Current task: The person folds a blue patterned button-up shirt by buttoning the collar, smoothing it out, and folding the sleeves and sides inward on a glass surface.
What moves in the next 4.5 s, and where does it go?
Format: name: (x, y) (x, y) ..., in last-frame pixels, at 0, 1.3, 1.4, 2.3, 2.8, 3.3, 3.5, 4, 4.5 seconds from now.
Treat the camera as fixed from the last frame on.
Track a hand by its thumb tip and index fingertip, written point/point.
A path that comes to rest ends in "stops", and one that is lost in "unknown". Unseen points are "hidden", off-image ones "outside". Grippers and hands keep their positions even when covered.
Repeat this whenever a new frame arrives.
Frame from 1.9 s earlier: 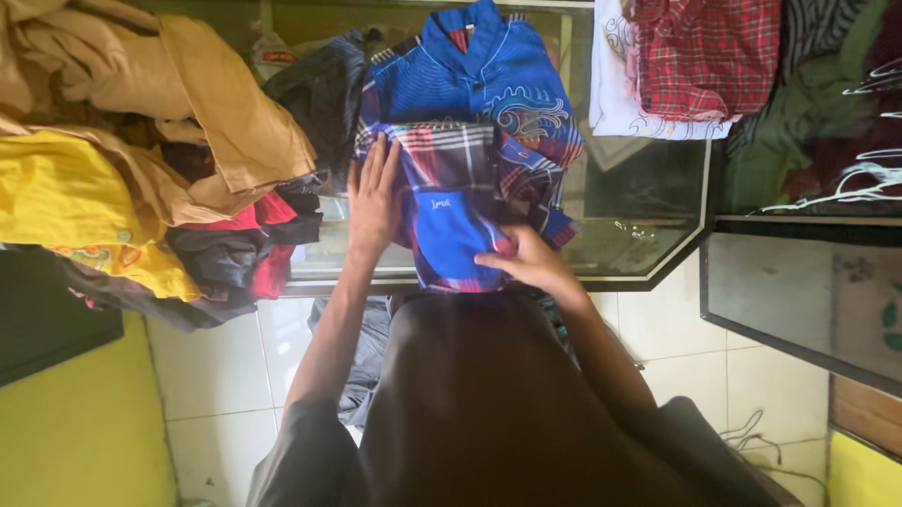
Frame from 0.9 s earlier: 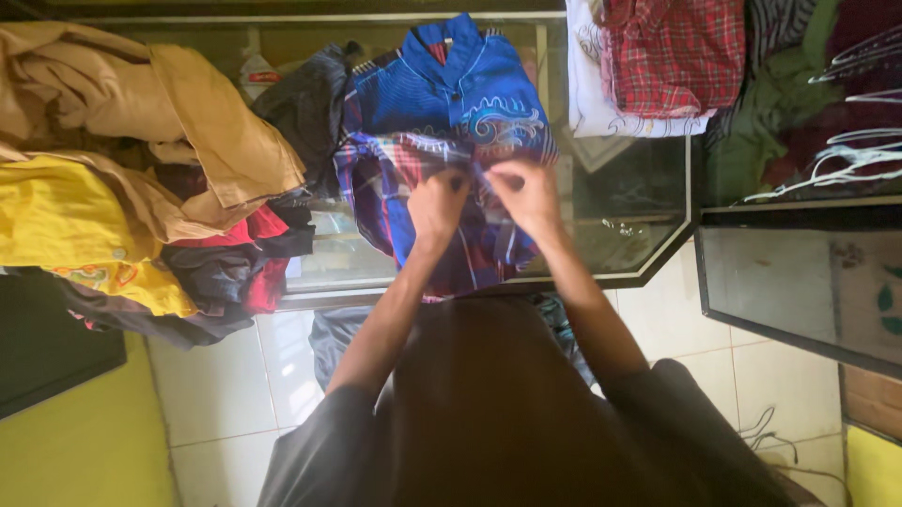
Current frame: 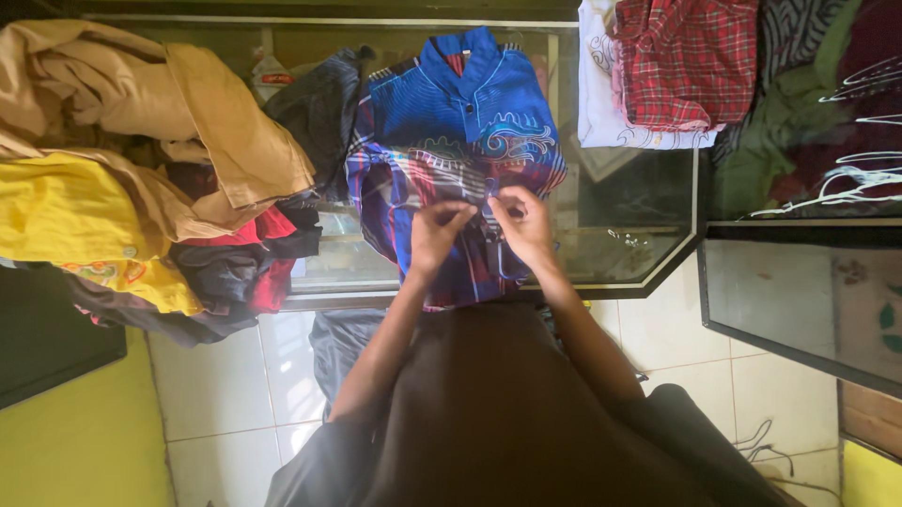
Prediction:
blue plaid button-up shirt: (457, 166) (460, 176) (460, 178) (461, 184) (463, 182) (457, 180) (456, 181) (457, 174) (465, 166)
left hand: (472, 212)/(468, 209) (476, 203)/(473, 197) (478, 203)/(474, 197) (472, 205)/(473, 199) (472, 200)/(471, 196) (472, 202)/(469, 198) (474, 205)/(472, 200) (462, 204)/(470, 196) (491, 256)/(484, 211)
right hand: (490, 202)/(492, 197) (486, 206)/(493, 195) (486, 209)/(490, 200) (478, 209)/(480, 206) (483, 206)/(484, 196) (481, 211)/(485, 198) (482, 211)/(486, 199) (489, 206)/(492, 192) (495, 179)/(497, 171)

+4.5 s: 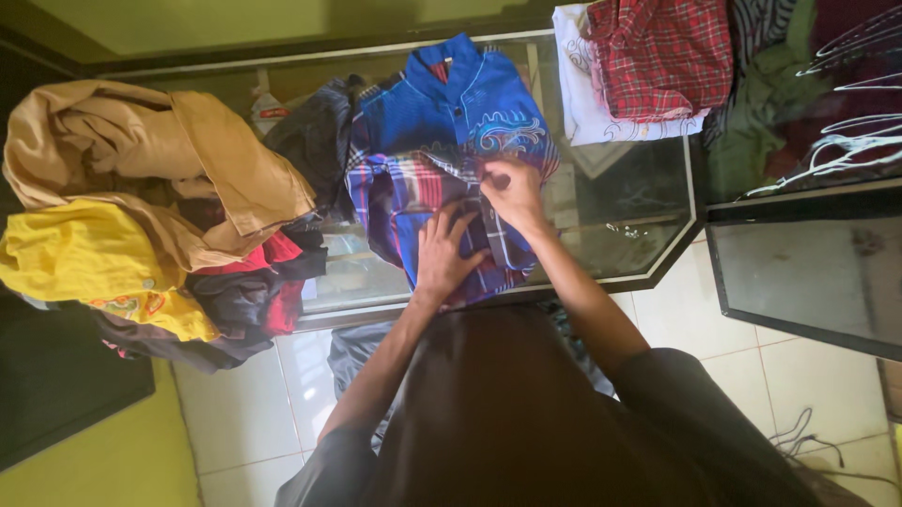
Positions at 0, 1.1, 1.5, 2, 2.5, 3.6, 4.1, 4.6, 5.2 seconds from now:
left hand: (486, 254)/(474, 210) (482, 237)/(479, 232) (483, 236)/(482, 232) (477, 235)/(476, 232) (476, 234)/(476, 231) (473, 244)/(491, 217) (485, 228)/(482, 220) (482, 211)/(482, 197) (469, 250)/(475, 229)
right hand: (483, 178)/(484, 171) (510, 228)/(522, 221) (497, 228)/(497, 232) (493, 238)/(496, 230) (487, 237)/(492, 229) (484, 241)/(491, 227) (489, 224)/(493, 216) (494, 195)/(492, 189) (529, 208)/(532, 176)

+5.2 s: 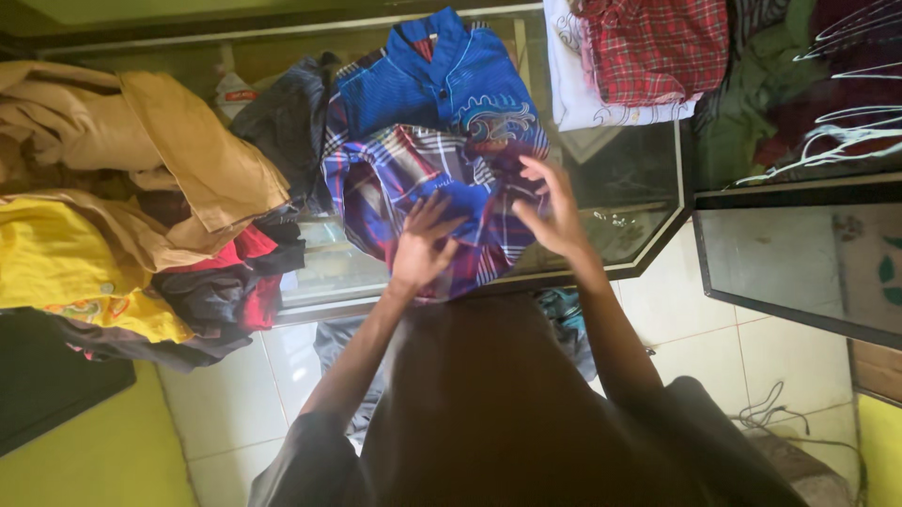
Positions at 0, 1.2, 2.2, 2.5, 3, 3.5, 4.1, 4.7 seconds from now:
blue plaid button-up shirt: (437, 155) (433, 166) (381, 235) (361, 220) (387, 210) (435, 147) (447, 151) (431, 171)
left hand: (459, 238)/(464, 217) (375, 188)/(332, 155) (316, 192)/(311, 188) (320, 181)/(304, 169) (242, 199)/(223, 120) (233, 69)/(211, 28) (400, 252)/(360, 231) (318, 256)/(292, 221)
right hand: (519, 196)/(523, 163) (521, 141)/(544, 111) (459, 218)/(435, 188) (455, 216)/(453, 184) (553, 202)/(530, 179) (591, 59)/(601, 48) (527, 239)/(537, 212) (529, 227)/(535, 225)

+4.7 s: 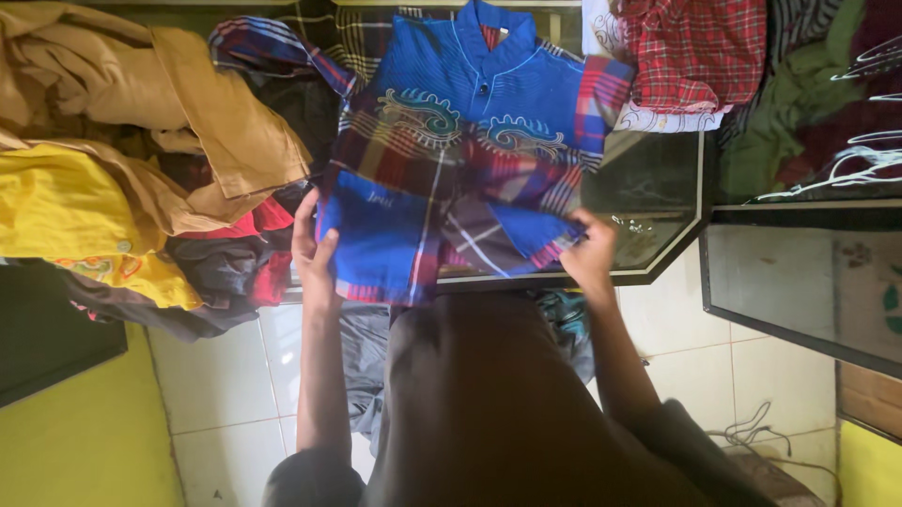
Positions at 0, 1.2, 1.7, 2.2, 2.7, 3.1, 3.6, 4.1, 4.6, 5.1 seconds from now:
blue plaid button-up shirt: (462, 158) (471, 166) (466, 181) (478, 178) (483, 169) (479, 168) (479, 169) (480, 175) (455, 190) (416, 188)
left hand: (340, 232)/(316, 194) (304, 294)/(329, 274) (551, 292)/(560, 254) (473, 258)/(463, 256) (476, 287)/(458, 237) (463, 307)/(449, 300) (438, 313)/(434, 302) (439, 270)/(452, 260) (453, 175)/(460, 157) (396, 189)/(388, 185)
right hand: (553, 226)/(559, 224) (531, 334)/(527, 316) (597, 162)/(620, 151) (605, 151)/(634, 142) (486, 176)/(480, 142) (482, 166)/(478, 135) (480, 166)/(477, 134) (589, 126)/(617, 99) (524, 211)/(529, 206) (456, 130)/(445, 121)

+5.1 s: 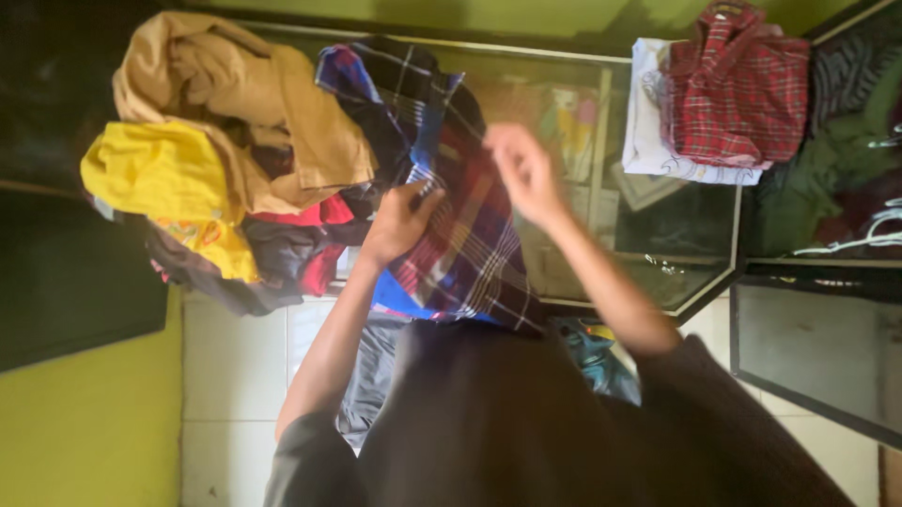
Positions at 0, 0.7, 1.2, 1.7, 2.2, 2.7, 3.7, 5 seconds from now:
blue plaid button-up shirt: (451, 197) (379, 246) (497, 182) (495, 175) (493, 167) (490, 159) (491, 170) (495, 165)
left hand: (433, 196)/(425, 192) (235, 238)/(242, 218) (396, 65)/(389, 27) (489, 148)/(497, 87) (539, 143)/(551, 112) (559, 113)/(573, 86) (510, 176)/(497, 128) (423, 189)/(396, 160)
right hand: (496, 147)/(487, 137) (573, 192)/(587, 181) (689, 104)/(708, 85) (633, 139)/(666, 131) (659, 141)/(699, 109) (611, 139)/(602, 128) (598, 158)/(613, 129) (559, 140)/(571, 101)

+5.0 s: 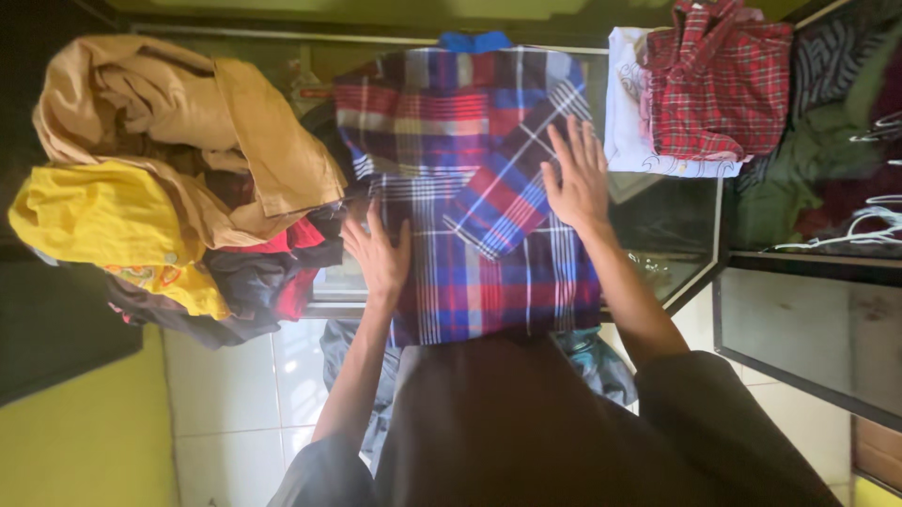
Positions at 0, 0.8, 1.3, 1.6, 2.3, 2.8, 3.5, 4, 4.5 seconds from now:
left hand: (406, 223)/(375, 196) (439, 218)/(433, 190) (448, 193)/(440, 187) (413, 228)/(414, 210) (390, 111)/(384, 116) (397, 86)/(387, 93) (411, 298)/(375, 285) (376, 285)/(361, 283) (375, 290)/(369, 284)
right hand: (545, 165)/(555, 124) (466, 116)/(479, 111) (531, 205)/(530, 179) (523, 230)/(527, 214) (519, 229)/(523, 214) (514, 228)/(535, 206) (409, 122)/(386, 114) (418, 85)/(414, 93) (449, 78)/(433, 80)

